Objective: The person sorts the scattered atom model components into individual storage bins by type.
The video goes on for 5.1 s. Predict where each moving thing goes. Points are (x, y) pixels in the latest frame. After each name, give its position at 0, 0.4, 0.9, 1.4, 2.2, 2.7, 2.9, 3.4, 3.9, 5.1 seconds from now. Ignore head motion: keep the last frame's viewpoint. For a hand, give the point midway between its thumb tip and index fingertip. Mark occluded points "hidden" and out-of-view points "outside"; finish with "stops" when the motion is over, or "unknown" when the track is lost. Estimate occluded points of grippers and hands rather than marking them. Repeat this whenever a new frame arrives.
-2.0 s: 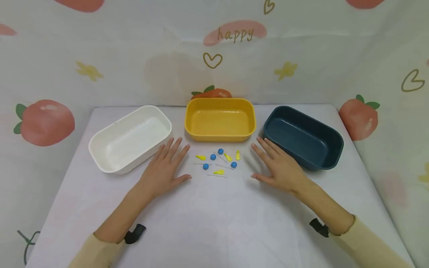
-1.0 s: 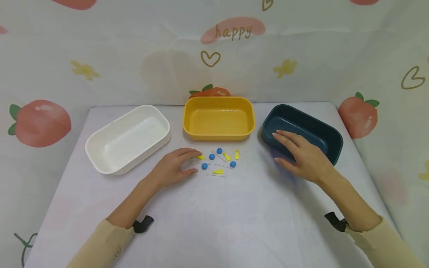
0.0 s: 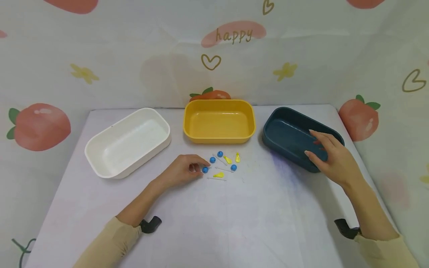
blue atom ball: (205, 170) (205, 170) (205, 171) (205, 170) (209, 163) (213, 158) (216, 157) (227, 142) (238, 132) (266, 124)
left hand: (203, 172) (204, 172) (203, 173) (204, 172) (208, 165) (212, 160) (215, 158) (226, 143) (238, 133) (266, 127)
right hand: (309, 145) (326, 143) (345, 143) (341, 148) (340, 146) (336, 144) stops

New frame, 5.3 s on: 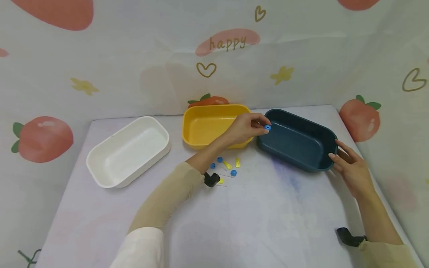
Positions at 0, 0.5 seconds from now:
blue atom ball: (267, 128) (281, 130)
left hand: (268, 130) (281, 131)

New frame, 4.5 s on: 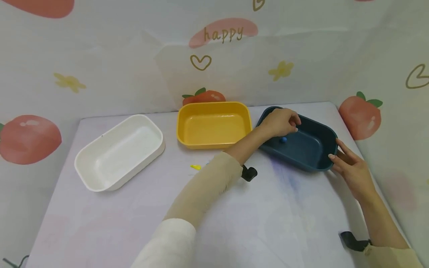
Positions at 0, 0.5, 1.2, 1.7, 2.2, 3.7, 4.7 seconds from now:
left hand: (298, 128) (291, 129) (253, 135) (232, 148) (217, 159) (209, 170) (213, 164)

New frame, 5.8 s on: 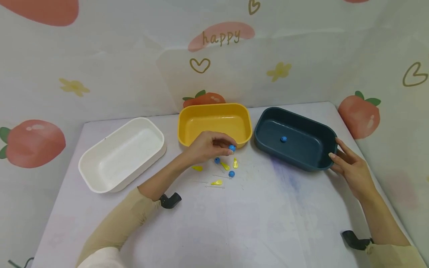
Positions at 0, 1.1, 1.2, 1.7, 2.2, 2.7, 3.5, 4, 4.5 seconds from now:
blue atom ball: (232, 148) (256, 136) (257, 135) (263, 130) (272, 128) (282, 131) (294, 136) (291, 145) (290, 148)
left hand: (232, 150) (257, 139) (258, 138) (264, 132) (273, 130) (284, 132) (295, 138) (293, 146) (293, 149)

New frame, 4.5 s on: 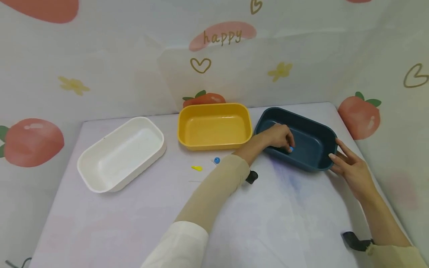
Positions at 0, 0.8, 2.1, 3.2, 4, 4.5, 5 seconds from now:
blue atom ball: (290, 149) (292, 151) (297, 159) hidden hidden hidden hidden
left hand: (293, 150) (295, 147) (280, 137) (237, 148) (222, 160) (218, 163) (219, 163)

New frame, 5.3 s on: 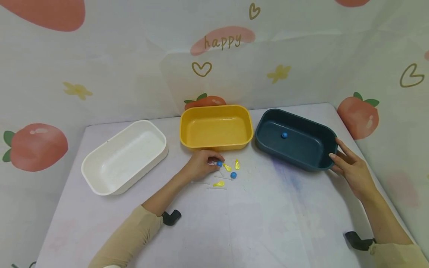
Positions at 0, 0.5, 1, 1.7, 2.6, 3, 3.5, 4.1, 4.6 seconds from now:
blue atom ball: (219, 164) (220, 164) (222, 163) (234, 155) (252, 137) (258, 133) (265, 128) (277, 128) (287, 132)
left hand: (220, 165) (220, 166) (222, 166) (235, 158) (252, 138) (258, 134) (266, 129) (279, 130) (289, 134)

